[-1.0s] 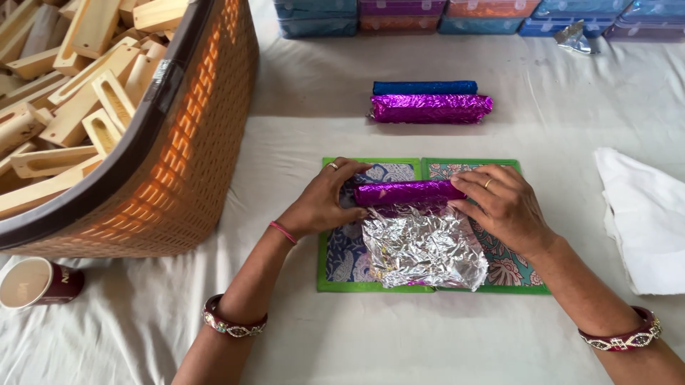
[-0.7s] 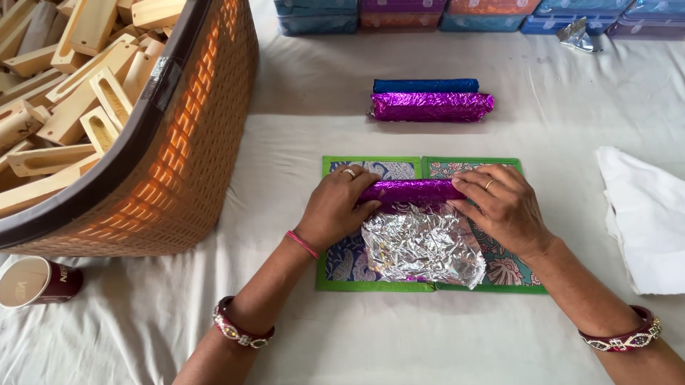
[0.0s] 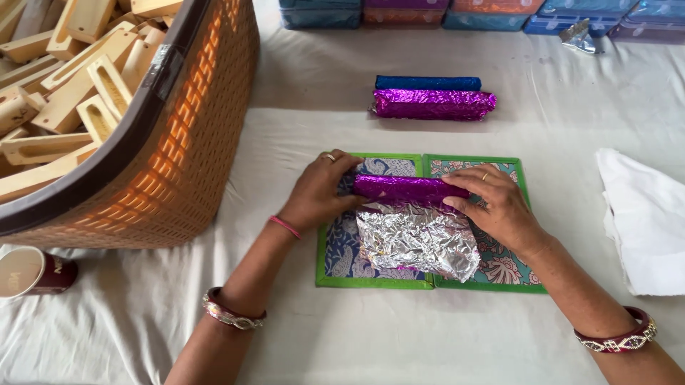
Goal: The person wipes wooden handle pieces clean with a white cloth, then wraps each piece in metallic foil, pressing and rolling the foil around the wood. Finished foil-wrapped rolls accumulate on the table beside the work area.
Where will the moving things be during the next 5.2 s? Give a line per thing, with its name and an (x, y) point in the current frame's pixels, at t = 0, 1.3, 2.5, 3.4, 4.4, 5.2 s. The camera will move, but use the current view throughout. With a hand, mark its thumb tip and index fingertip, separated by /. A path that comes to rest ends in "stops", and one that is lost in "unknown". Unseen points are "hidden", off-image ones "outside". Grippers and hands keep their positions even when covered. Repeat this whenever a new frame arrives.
purple foil-wrapped wooden roll: (410, 190) (413, 192) (414, 197) (418, 199) (411, 196) (422, 200)
left hand: (360, 198)/(359, 159) (361, 201)/(353, 155) (372, 209)/(369, 173) (381, 204)/(380, 183) (356, 206)/(354, 157) (387, 211)/(388, 191)
right hand: (446, 205)/(445, 181) (444, 210)/(445, 185) (446, 210)/(441, 185) (469, 181)/(458, 176) (447, 218)/(445, 195) (446, 218)/(443, 194)

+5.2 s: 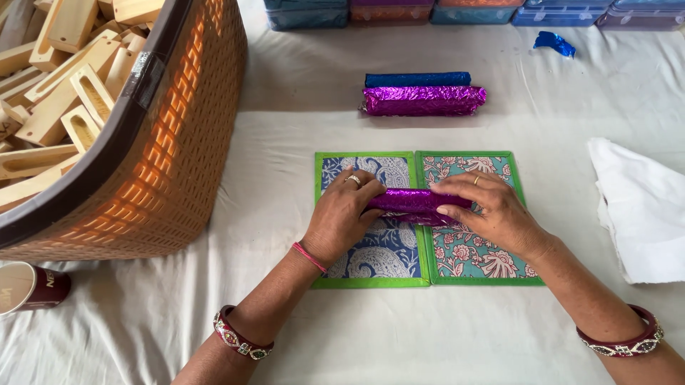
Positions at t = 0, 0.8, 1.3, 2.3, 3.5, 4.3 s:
purple foil-wrapped wooden roll: (415, 200) (419, 209) (413, 208) (414, 199) (420, 120) (420, 117)
left hand: (381, 212)/(381, 192) (389, 221)/(388, 199) (334, 204)/(345, 180) (385, 207)/(380, 185) (376, 131)/(373, 114) (382, 144)/(380, 133)
right hand: (440, 217)/(436, 193) (444, 214)/(437, 193) (441, 227)/(435, 198) (449, 214)/(439, 189) (454, 134)/(459, 108) (458, 131)/(460, 108)

